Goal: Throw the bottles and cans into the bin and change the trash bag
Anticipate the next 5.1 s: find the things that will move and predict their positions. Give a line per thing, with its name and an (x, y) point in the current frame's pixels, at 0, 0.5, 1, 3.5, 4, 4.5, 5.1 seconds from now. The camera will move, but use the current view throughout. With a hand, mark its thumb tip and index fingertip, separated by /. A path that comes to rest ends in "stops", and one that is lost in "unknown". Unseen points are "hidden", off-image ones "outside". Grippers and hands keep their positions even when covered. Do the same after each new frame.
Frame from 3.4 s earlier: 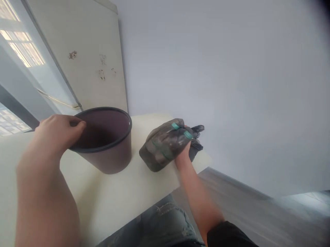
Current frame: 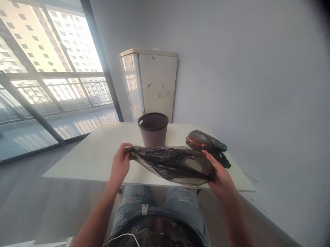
purple waste bin: (153, 129) (153, 129) (153, 129) (153, 129) (153, 129) (153, 129) (153, 149)
empty black trash bag: (171, 165) (175, 177) (180, 173) (152, 150) (135, 155) (118, 151) (151, 142)
left hand: (132, 151)/(133, 147) (150, 164)/(149, 163) (141, 162)/(144, 161) (157, 186)/(157, 172) (116, 167)/(105, 150) (105, 165)/(99, 152) (132, 142)/(136, 136)
right hand: (208, 155)/(202, 150) (201, 170)/(199, 170) (208, 168)/(207, 166) unknown

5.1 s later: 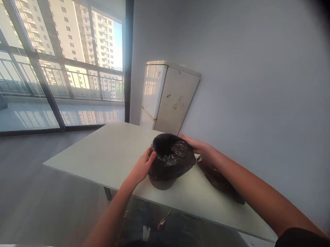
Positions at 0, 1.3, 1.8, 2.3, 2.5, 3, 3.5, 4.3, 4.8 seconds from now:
purple waste bin: (167, 163) (167, 161) (167, 163) (166, 161) (165, 161) (174, 145) (194, 137) (203, 139) (203, 139)
empty black trash bag: (171, 156) (167, 158) (168, 161) (167, 159) (166, 159) (174, 141) (195, 133) (204, 135) (204, 135)
black bag of bottles and cans: (219, 178) (219, 178) (219, 178) (219, 178) (219, 178) (219, 178) (219, 178) (222, 171) (218, 173)
left hand: (155, 152)/(155, 146) (154, 182)/(153, 161) (154, 183)/(149, 156) (154, 176)/(151, 159) (154, 177)/(156, 167) (153, 176)/(152, 164) (152, 173)/(152, 164) (153, 173)/(154, 166) (152, 173)/(154, 167)
right hand: (179, 133)/(174, 145) (180, 150)/(174, 154) unknown

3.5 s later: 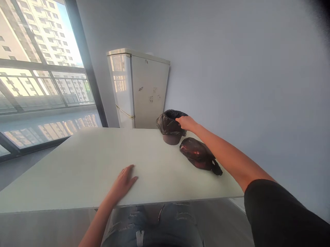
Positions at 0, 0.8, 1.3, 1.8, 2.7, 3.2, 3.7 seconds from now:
purple waste bin: (172, 128) (180, 127) stops
empty black trash bag: (172, 123) (181, 123) stops
black bag of bottles and cans: (199, 154) (200, 153) (198, 155) (180, 149) (151, 139) (149, 141) (147, 141)
left hand: (135, 176)/(134, 167) (136, 176)/(136, 168) (136, 176)/(137, 169) (140, 181)/(144, 178) (146, 146)/(144, 147) (135, 140)/(135, 141) unknown
right hand: (181, 125)/(178, 124) (211, 156)/(213, 152) (211, 165)/(210, 167) unknown

